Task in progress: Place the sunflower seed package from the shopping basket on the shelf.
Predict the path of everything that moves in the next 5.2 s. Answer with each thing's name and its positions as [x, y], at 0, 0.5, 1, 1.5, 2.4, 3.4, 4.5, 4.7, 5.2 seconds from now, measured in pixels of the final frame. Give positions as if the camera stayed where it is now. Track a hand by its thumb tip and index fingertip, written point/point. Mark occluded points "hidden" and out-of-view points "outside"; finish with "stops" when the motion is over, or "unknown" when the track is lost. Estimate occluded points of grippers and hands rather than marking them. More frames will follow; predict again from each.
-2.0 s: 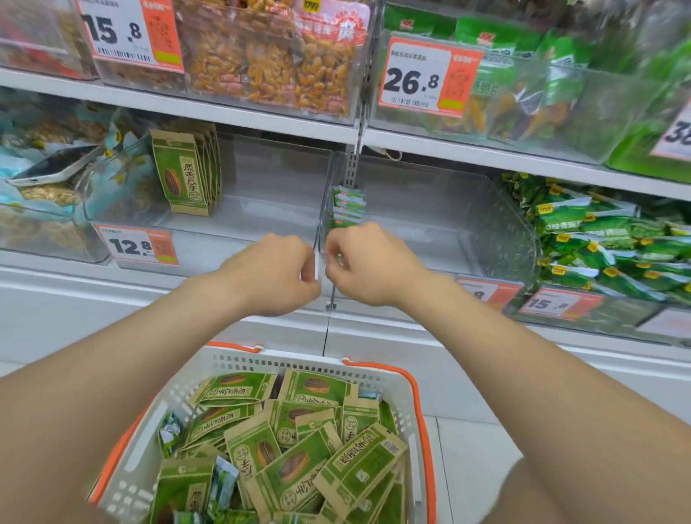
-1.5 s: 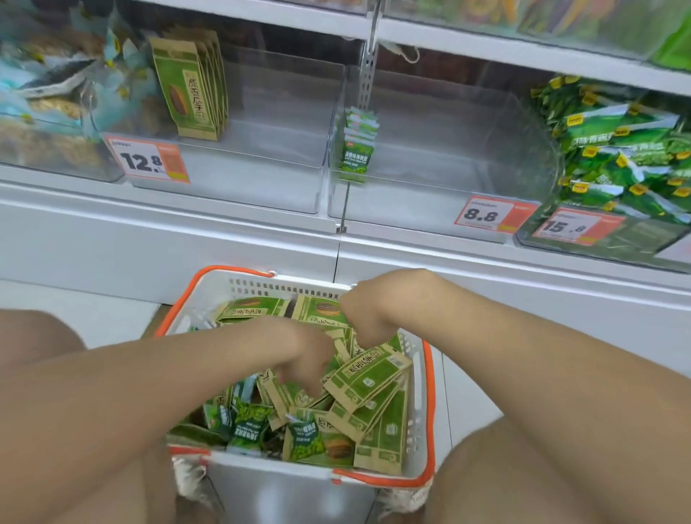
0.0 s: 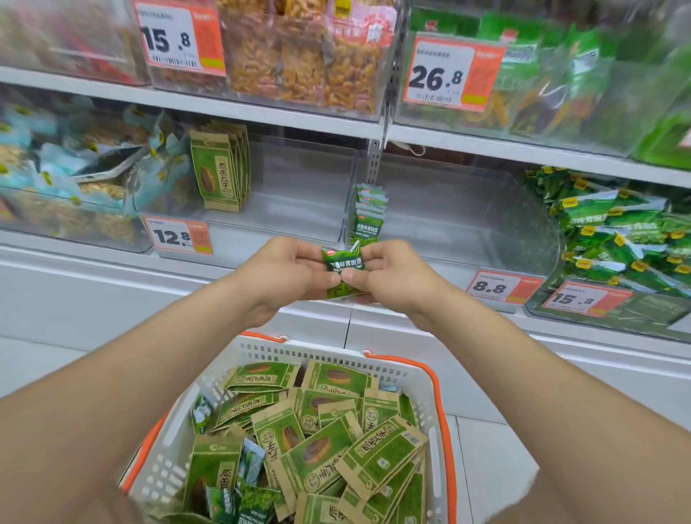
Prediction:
small green snack packet: [344, 270] [353, 237] [382, 206] [363, 234] [361, 233] [368, 230] stops
green and tan sunflower seed package: [381, 456] [381, 456] [381, 456] [381, 456] [381, 456] [381, 456] [398, 447] [398, 410] [370, 324]
left hand: [336, 284]/[342, 273] [343, 247]/[346, 233] [352, 225]/[335, 198] [356, 234]/[345, 215] [352, 234]/[348, 221] [341, 225]/[332, 203] [393, 495]/[389, 439] [409, 436]/[392, 431] [369, 264]/[369, 283]
right hand: [344, 275]/[340, 269] [352, 238]/[350, 237] [381, 208]/[392, 204] [357, 249]/[382, 228] [357, 240]/[382, 224] [379, 208]/[379, 209] [401, 397]/[413, 391] [413, 386]/[414, 384] [384, 314]/[377, 292]

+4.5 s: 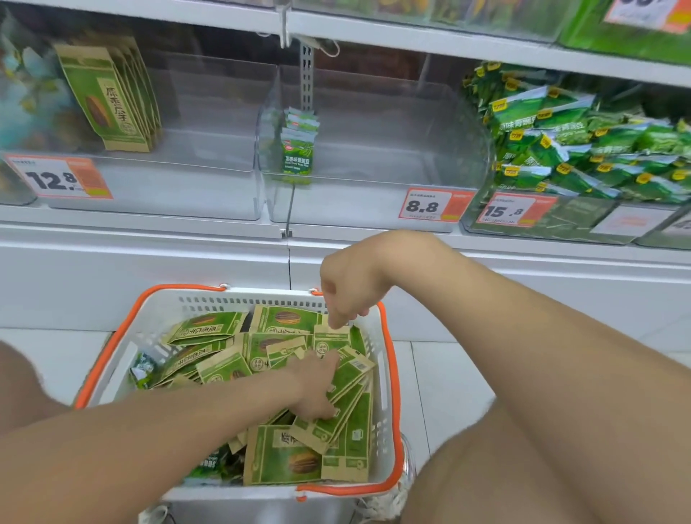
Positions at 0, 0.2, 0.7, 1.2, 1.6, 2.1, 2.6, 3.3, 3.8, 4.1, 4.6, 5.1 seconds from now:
green and tan sunflower seed package: [348, 373] [341, 339] [296, 255] [261, 200] [190, 174] [126, 94] [108, 107] [95, 103] stops
green and tan sunflower seed package: [277, 387] [277, 387] [277, 387] [277, 387] [277, 387] [277, 387] [277, 387] [277, 387] [277, 387] [277, 387] [280, 394] [280, 339]
left hand: [338, 414]/[336, 367] [347, 359]/[332, 358] [280, 185]/[288, 210] [223, 152]/[225, 168] [150, 130]/[164, 152] [40, 143]/[58, 141] [46, 142]/[65, 166] [48, 131]/[58, 144] [173, 231]/[172, 233] [243, 321]/[215, 321] [261, 385]/[259, 385] [257, 328]/[261, 331]
right hand: [329, 322]/[343, 316] [341, 310]/[345, 309] [301, 239]/[291, 215] [250, 167]/[249, 166] [158, 124]/[171, 144] [104, 55]/[145, 60] [98, 99]/[119, 87] [101, 105]/[131, 121] [189, 222]/[205, 222] [286, 319]/[296, 315] [295, 335]/[306, 323] [301, 285]/[303, 293]

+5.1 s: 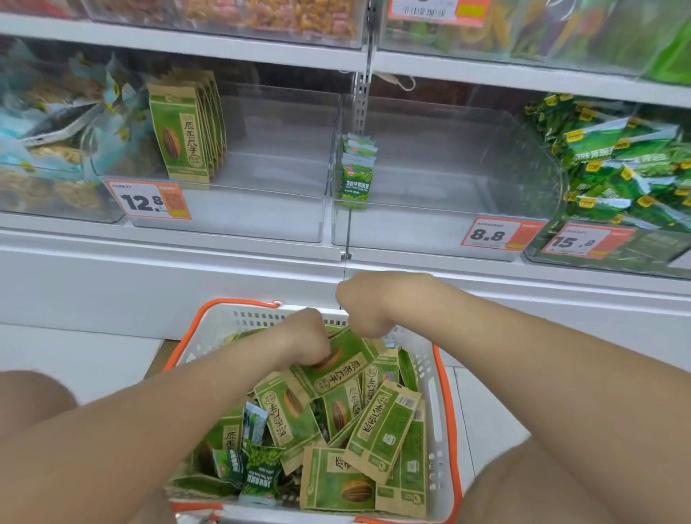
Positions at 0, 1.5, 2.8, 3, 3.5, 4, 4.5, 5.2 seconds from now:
green and tan sunflower seed package: [335, 361] [214, 183] [175, 140] [173, 149] [170, 169] stops
green and tan sunflower seed package: [382, 430] [382, 430] [382, 430] [382, 430] [382, 430] [382, 430] [389, 436] [396, 383]
left hand: [317, 350]/[321, 353] [181, 143]/[208, 158] [138, 185]/[139, 171] [137, 184]/[137, 165] [170, 189]/[170, 184] [309, 326]/[293, 323] [387, 443]/[399, 423] [365, 383]/[392, 379]
right hand: [369, 311]/[372, 320] [218, 162]/[215, 165] [173, 153]/[202, 144] [183, 163]/[194, 158] [199, 152]/[187, 161] [339, 325]/[346, 328] [381, 336]/[374, 336] [390, 303]/[364, 305]

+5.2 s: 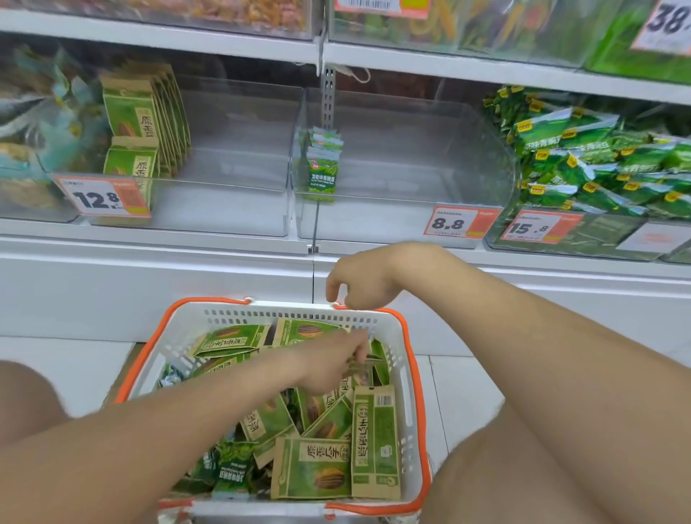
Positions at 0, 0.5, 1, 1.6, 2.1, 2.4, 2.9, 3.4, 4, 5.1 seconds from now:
green and tan sunflower seed package: [360, 370] [286, 260] [253, 201] [135, 131] [101, 141] [93, 142] [111, 129] [111, 124] [116, 128] [116, 128]
left hand: [333, 373]/[359, 367] [292, 213]/[282, 222] [258, 181]/[259, 194] [92, 168]/[80, 165] [54, 167]/[53, 177] [67, 159]/[61, 174] [63, 156]/[62, 169] [59, 152]/[58, 166] [123, 191]/[102, 195] [252, 411]/[281, 395]
right hand: [354, 293]/[330, 296] [299, 250]/[294, 240] [281, 180]/[265, 197] [158, 108]/[178, 139] [114, 152]/[148, 137] [115, 185]/[134, 169] [125, 152]/[160, 126] [101, 163]/[139, 147] [141, 159]/[136, 160] [300, 374]/[307, 374]

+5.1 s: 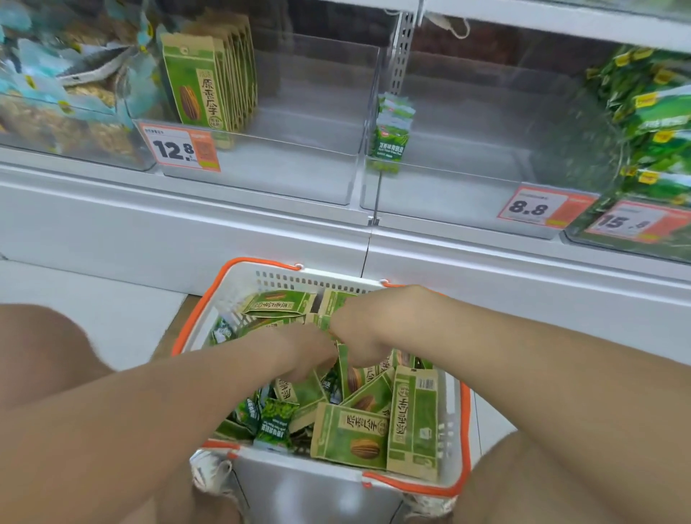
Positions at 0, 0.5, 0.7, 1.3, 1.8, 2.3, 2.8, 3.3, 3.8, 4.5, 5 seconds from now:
green and tan sunflower seed package: [300, 387] [329, 313] [343, 274] [336, 213] [291, 174] [217, 122] [198, 72] [195, 97] [198, 108] [191, 103] [191, 103]
left hand: [299, 373]/[326, 362] [332, 306]/[329, 292] [343, 250]/[336, 246] [312, 149]/[316, 203] [256, 106]/[286, 128] [138, 41]/[181, 61] [138, 126]/[154, 120] [147, 131]/[150, 122] [148, 132]/[136, 107] [255, 280]/[253, 274] [241, 356]/[244, 347]
right hand: [355, 344]/[364, 345] [357, 280]/[349, 279] [357, 232]/[347, 194] [351, 161]/[348, 181] [285, 143]/[287, 157] [204, 90]/[201, 101] [191, 66]/[196, 64] [194, 99]/[211, 102] [193, 108]/[206, 111] [296, 283]/[305, 285] [307, 333]/[318, 337]

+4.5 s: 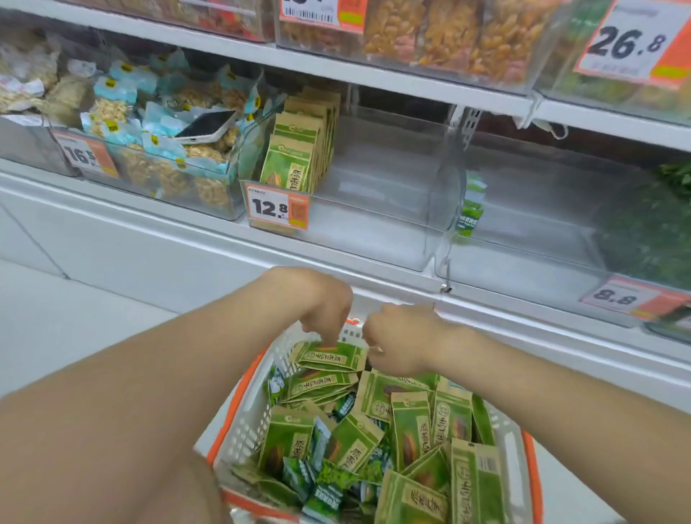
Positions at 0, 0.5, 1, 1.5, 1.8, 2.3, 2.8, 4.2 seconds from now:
green and tan sunflower seed package: [286, 438] [286, 438] [302, 425] [401, 319] [393, 289] [378, 249] [323, 148] [285, 159]
left hand: [335, 341]/[330, 333] [305, 416]/[306, 404] [332, 390]/[315, 394] [395, 253]/[385, 249] [386, 228]/[393, 254] [320, 189]/[324, 217] [246, 200]/[248, 185] [252, 189]/[244, 167]
right hand: [375, 348]/[380, 350] [386, 404]/[394, 409] [402, 379]/[407, 393] [397, 274]/[405, 279] [413, 244]/[420, 250] [392, 227]/[379, 234] [333, 136]/[333, 149] [274, 183]/[285, 192]

